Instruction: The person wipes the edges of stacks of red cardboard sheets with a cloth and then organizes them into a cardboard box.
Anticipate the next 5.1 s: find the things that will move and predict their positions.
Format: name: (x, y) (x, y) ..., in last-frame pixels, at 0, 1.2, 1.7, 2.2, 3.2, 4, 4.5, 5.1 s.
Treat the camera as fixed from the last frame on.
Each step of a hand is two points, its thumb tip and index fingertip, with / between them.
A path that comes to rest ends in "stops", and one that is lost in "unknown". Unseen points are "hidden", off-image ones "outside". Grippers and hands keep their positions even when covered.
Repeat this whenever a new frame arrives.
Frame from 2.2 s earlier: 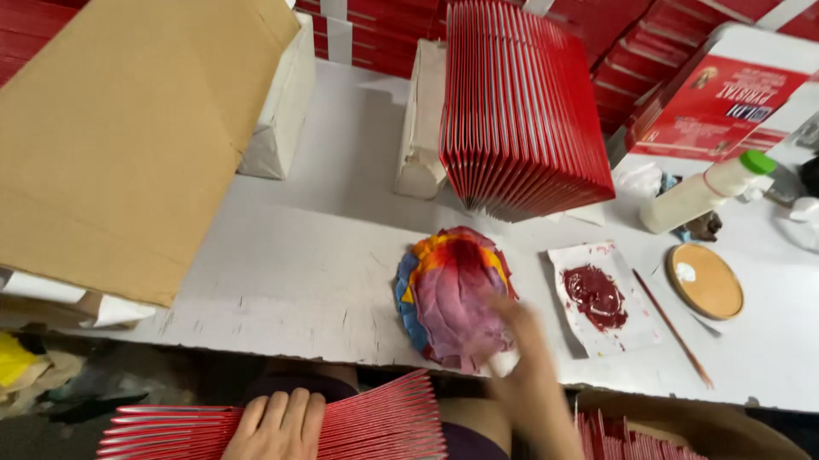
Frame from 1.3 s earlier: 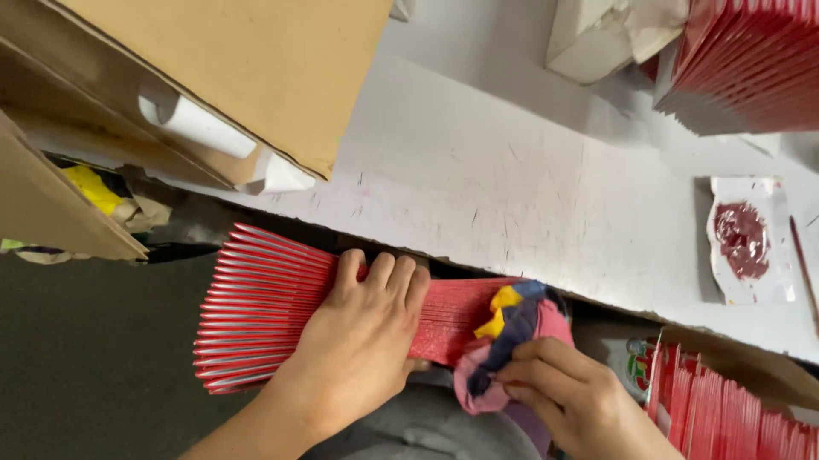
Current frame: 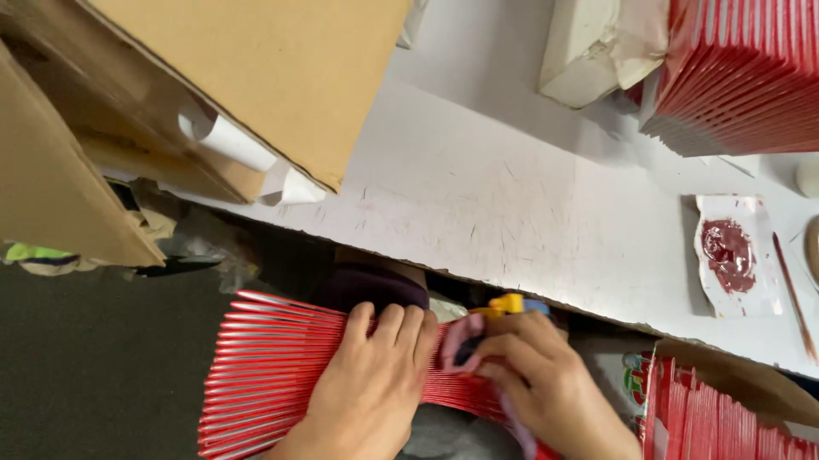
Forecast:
stack of red folded cardboard sheets: (333, 373) (338, 343) (350, 319) (376, 284) (340, 297) (359, 304) (367, 310) (377, 285)
multicolored cloth rag: (493, 345) (498, 354) (509, 349) (483, 335) (358, 247) (446, 297) (474, 317) (437, 347)
left hand: (405, 376)/(414, 312) (375, 369)/(411, 289) (393, 352)/(427, 275) (308, 332)/(284, 186) (291, 304)/(278, 221) (293, 316)/(278, 247) (292, 312)/(275, 242) (298, 309)/(279, 237)
right hand: (484, 374)/(483, 356) (442, 417)/(444, 396) (456, 392)/(458, 375) (456, 383)/(454, 363) (301, 263)/(285, 249) (399, 276)/(398, 259) (414, 275)/(412, 265) (453, 383)/(449, 349)

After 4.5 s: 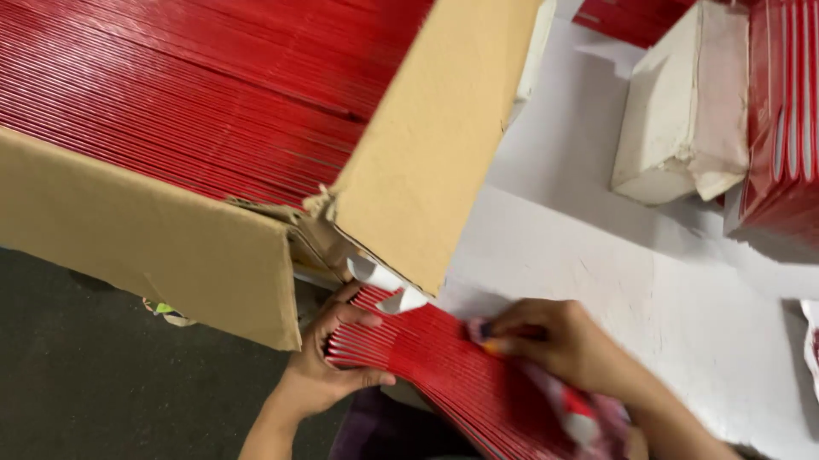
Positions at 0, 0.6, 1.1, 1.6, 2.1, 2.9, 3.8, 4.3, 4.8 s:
stack of red folded cardboard sheets: (458, 378) (465, 355) (505, 361) (475, 373) (457, 368) (456, 367) (470, 376) (482, 380) (491, 418)
multicolored cloth rag: (557, 383) (526, 414) (395, 339) (566, 401) (511, 385) (485, 390) (606, 421) (699, 449) outside
left hand: (394, 381)/(378, 320) (399, 378)/(383, 316) (401, 365)/(382, 317) (415, 384)/(393, 331) (417, 385)/(388, 329) (411, 388)/(374, 312) (405, 374)/(367, 313) outside/(536, 333) (466, 393)/(476, 370)
right hand: (497, 345)/(493, 336) (548, 448)/(540, 415) (390, 360)/(401, 320) (564, 396)/(564, 343) (503, 373)/(484, 339) (502, 412)/(503, 350) (630, 426)/(619, 388) (755, 448)/(720, 421) outside/(719, 447)

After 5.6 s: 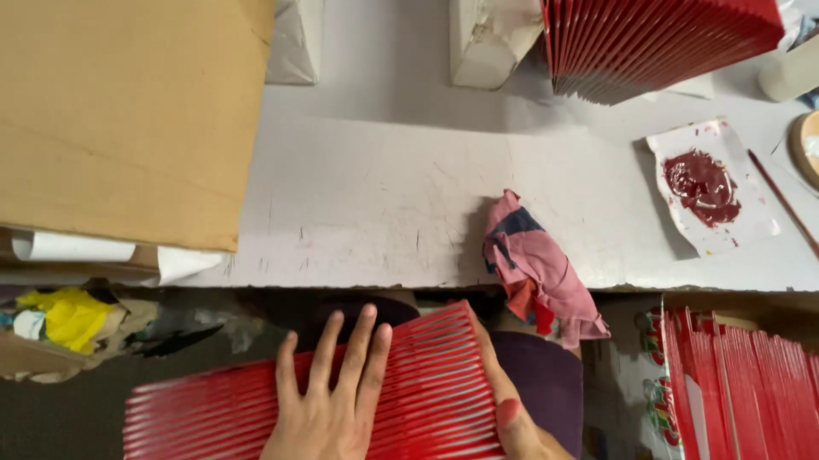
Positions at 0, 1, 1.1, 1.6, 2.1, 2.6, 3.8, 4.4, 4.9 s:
stack of red folded cardboard sheets: (326, 402) (309, 419) (305, 419) (297, 416) (286, 429) (295, 401) (287, 425) (277, 423) (279, 415)
multicolored cloth rag: (537, 271) (537, 271) (537, 271) (537, 271) (537, 271) (526, 298) (466, 360) (493, 392) (490, 414)
left hand: (384, 400)/(375, 327) (389, 398)/(400, 339) (385, 396)/(400, 334) (390, 396)/(401, 339) (390, 412)/(402, 338) (391, 384)/(402, 324) (417, 408)/(407, 339) (401, 427)/(386, 314) (401, 415)/(391, 304)
right hand: (519, 382)/(463, 311) (461, 369)/(461, 328) (457, 369)/(464, 342) (456, 368)/(465, 353) (464, 373)/(473, 342) (545, 289)/(547, 273) (463, 318)/(473, 318) (478, 363)/(478, 344) (482, 393)/(500, 380)

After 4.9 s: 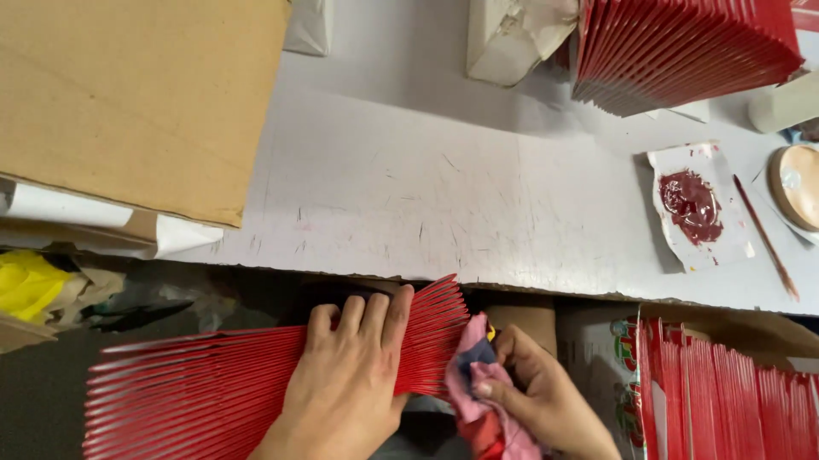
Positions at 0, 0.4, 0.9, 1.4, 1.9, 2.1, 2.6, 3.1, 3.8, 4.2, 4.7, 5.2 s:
stack of red folded cardboard sheets: (279, 383) (283, 378) (286, 376) (295, 383) (289, 390) (287, 390) (288, 393) (284, 372) (224, 370) (275, 350) (286, 343) (295, 356)
multicolored cloth rag: (486, 396) (527, 374) (505, 366) (504, 333) (480, 337) (485, 335) (493, 349) (493, 363) (281, 357) (341, 268) (382, 314) (345, 326)
left hand: (404, 392)/(405, 279) (405, 391)/(397, 279) (407, 402)/(408, 288) (410, 380)/(411, 311) (408, 421)/(405, 322) (429, 432)/(403, 318) (415, 428)/(408, 313) (400, 424)/(389, 307) (174, 370)/(248, 284) (222, 350)/(288, 273) (237, 355)/(307, 273) (257, 343)/(332, 274)
right hand: (484, 376)/(502, 364) (525, 347)/(533, 347) (498, 321)/(503, 323) (489, 294)/(485, 273) (478, 309)/(474, 284) (484, 313)/(479, 291) (482, 317)/(474, 297) (483, 352)/(475, 303) (277, 371)/(232, 301) (334, 243)/(306, 245) (379, 287)/(331, 243) (338, 335)/(298, 281)

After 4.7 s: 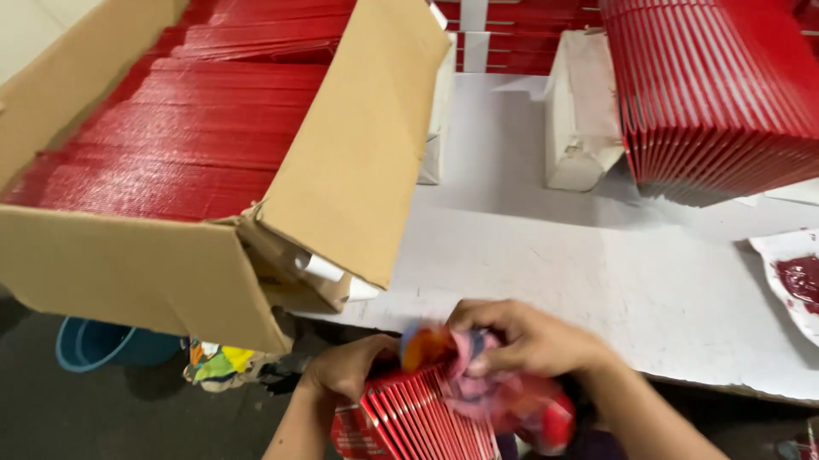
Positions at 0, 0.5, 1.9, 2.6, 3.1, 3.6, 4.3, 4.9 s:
stack of red folded cardboard sheets: (416, 419) (423, 428) (462, 452) (470, 443) (453, 420) (459, 430) (451, 459) (471, 428)
multicolored cloth rag: (486, 381) (460, 381) (454, 398) (493, 389) (515, 387) (502, 378) (454, 391) (456, 376)
left hand: (383, 423)/(427, 363) (397, 411)/(446, 362) (435, 421)/(497, 357) (426, 409)/(484, 357) (423, 411)/(472, 363) (414, 404)/(460, 363) outside/(388, 447) (410, 418)/(438, 406)
right hand: (481, 355)/(445, 325) (455, 382)/(428, 344) (451, 385)/(432, 349) (474, 374)/(466, 345) (524, 358)/(510, 348) (506, 363)/(490, 340) (427, 392)/(422, 362) (428, 370)/(438, 354)

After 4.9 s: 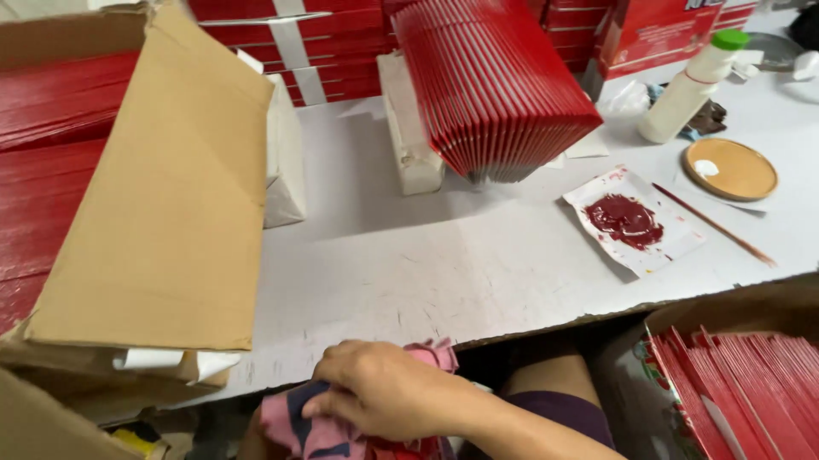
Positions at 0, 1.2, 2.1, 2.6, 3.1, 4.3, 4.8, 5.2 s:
stack of red folded cardboard sheets: (397, 451) (358, 449) (359, 452) (331, 447) (336, 454) (357, 419) (268, 443) (334, 433)
multicolored cloth rag: (346, 415) (423, 371) (402, 384) (435, 349) (425, 356) (397, 335) stops
left hand: outside/(359, 443) outside/(368, 387) outside/(363, 383) outside/(327, 378) outside/(335, 382) (459, 424)/(452, 377) unknown
right hand: (311, 422)/(323, 399) (408, 354)/(400, 346) (375, 362)/(370, 374) (435, 285)/(407, 292) (435, 306)/(427, 311) (452, 381)/(443, 313) outside/(253, 372) outside/(333, 352)

